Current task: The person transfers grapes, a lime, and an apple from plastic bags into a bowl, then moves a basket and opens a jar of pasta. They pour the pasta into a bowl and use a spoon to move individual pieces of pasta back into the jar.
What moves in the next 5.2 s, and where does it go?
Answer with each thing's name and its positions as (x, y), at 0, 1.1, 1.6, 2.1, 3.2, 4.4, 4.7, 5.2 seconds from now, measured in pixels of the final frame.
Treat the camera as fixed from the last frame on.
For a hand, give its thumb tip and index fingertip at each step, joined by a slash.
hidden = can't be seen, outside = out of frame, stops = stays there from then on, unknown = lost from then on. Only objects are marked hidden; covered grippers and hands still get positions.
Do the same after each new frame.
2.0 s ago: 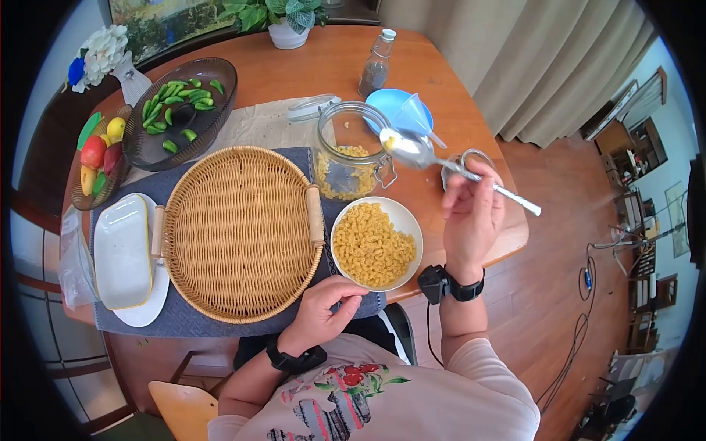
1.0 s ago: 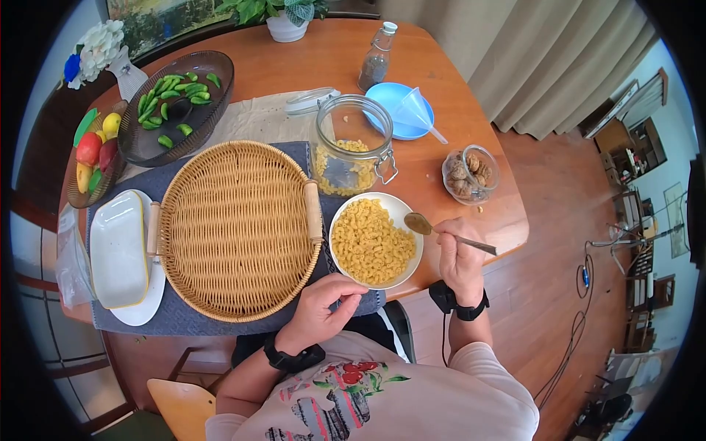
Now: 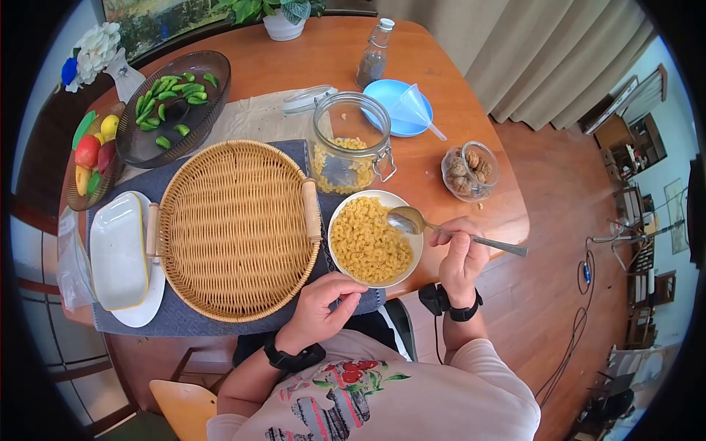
metal spoon: (450, 232) (450, 226) (462, 207) (453, 156) (452, 237) (467, 175) (447, 168) (455, 234)
right hand: (459, 231)/(444, 228) (475, 223)/(458, 221) (498, 203)/(477, 201) (484, 180)/(463, 155) (455, 237)/(447, 231) (506, 185)/(484, 172) (472, 190)/(456, 168) (463, 232)/(451, 227)

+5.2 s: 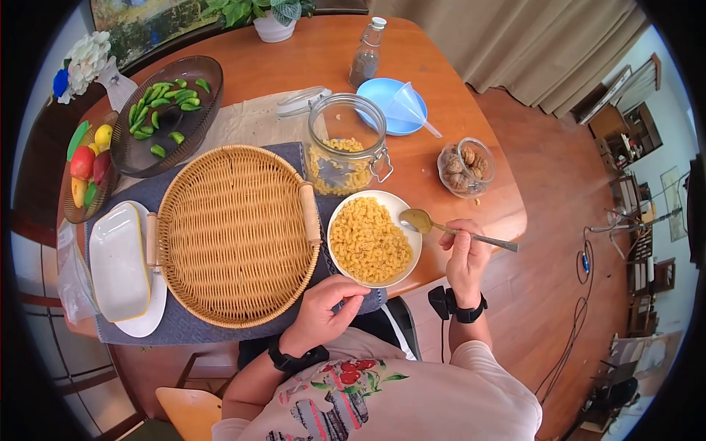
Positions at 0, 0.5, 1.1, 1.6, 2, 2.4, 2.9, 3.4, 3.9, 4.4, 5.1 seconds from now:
metal spoon: (453, 232) (452, 238) (452, 231) (456, 231) (456, 176) (445, 184) (446, 232) (449, 227) stops
right hand: (462, 229)/(449, 225) (458, 235)/(448, 233) (473, 228)/(455, 225) (485, 227)/(466, 224) (490, 192)/(468, 174) (471, 208)/(453, 180) (455, 232)/(445, 224) (465, 225)/(449, 221) (469, 222)/(452, 219) (473, 223)/(455, 222) (483, 219)/(464, 217)

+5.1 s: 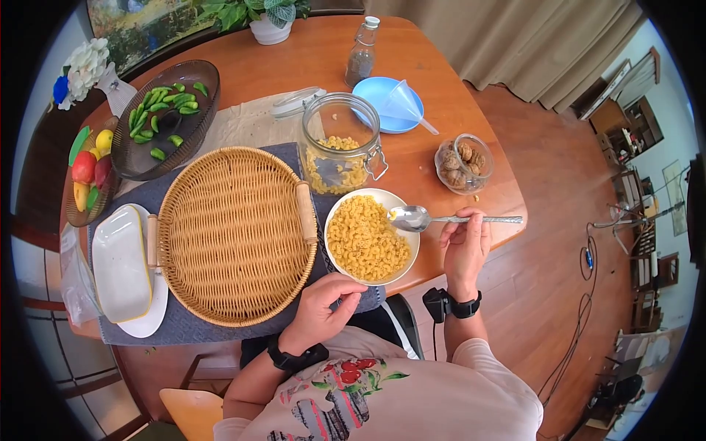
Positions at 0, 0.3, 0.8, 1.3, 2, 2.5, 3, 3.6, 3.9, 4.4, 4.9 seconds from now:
metal spoon: (449, 219) (449, 174) (446, 185) (445, 221) (443, 217) (453, 217) (440, 153) (448, 210) (439, 214) (443, 214) (447, 216)
right hand: (481, 215)/(462, 213) (487, 186)/(465, 170) (483, 207)/(463, 185) (459, 222)/(446, 214) (466, 215)/(449, 210) (483, 212)/(463, 210) (467, 178)/(452, 148) (461, 208)/(446, 204) (450, 213)/(436, 210) (464, 210)/(446, 208) (476, 210)/(456, 209)

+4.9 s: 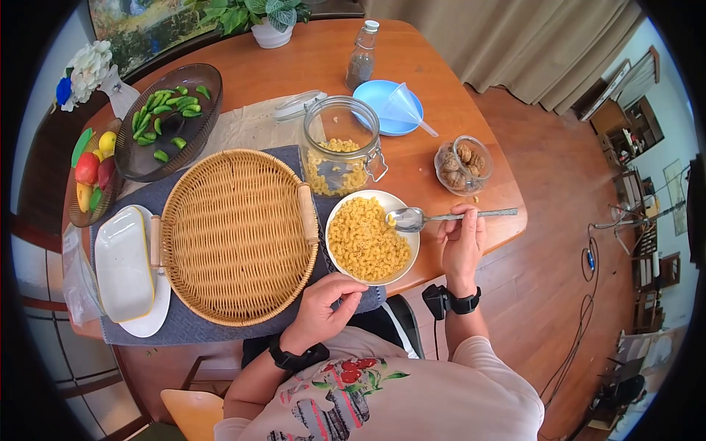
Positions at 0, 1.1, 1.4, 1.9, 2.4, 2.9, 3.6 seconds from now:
metal spoon: (447, 217) (436, 163) (449, 204) (442, 218) (444, 216) (444, 216) (451, 217)
right hand: (475, 210)/(455, 209) (462, 188)/(447, 160) (478, 206)/(458, 192) (454, 217)/(440, 214) (465, 211)/(447, 212) (465, 213)/(448, 211) (485, 213)/(465, 211)

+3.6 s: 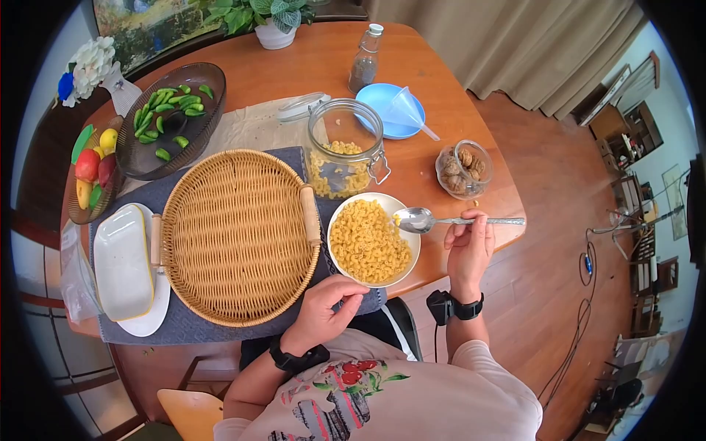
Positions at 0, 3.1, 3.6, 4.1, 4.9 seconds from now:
metal spoon: (452, 220) (444, 221) (444, 223) (440, 206) (427, 164)

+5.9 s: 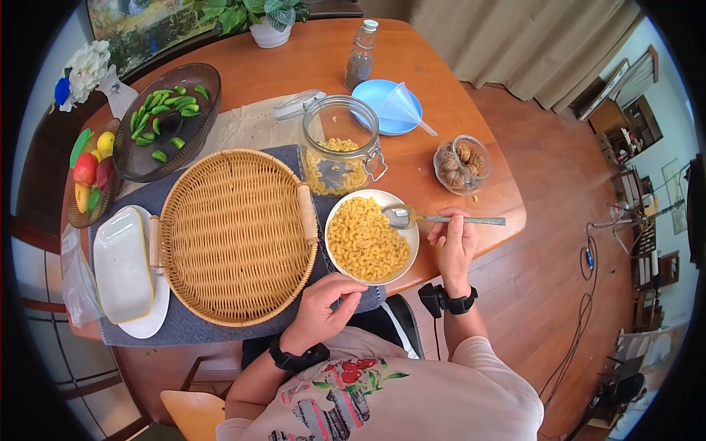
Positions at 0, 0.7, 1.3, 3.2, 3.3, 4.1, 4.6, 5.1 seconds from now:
metal spoon: (439, 218) (445, 218) (439, 151) (442, 217) (442, 216) (424, 157) (448, 208) (436, 210)
right hand: (459, 216)/(441, 214) (476, 212)/(455, 212) (470, 170)/(448, 148) (470, 211)/(451, 210) (472, 211)/(452, 210) (449, 178)/(432, 152) (477, 206)/(454, 200) (451, 209)/(434, 205)

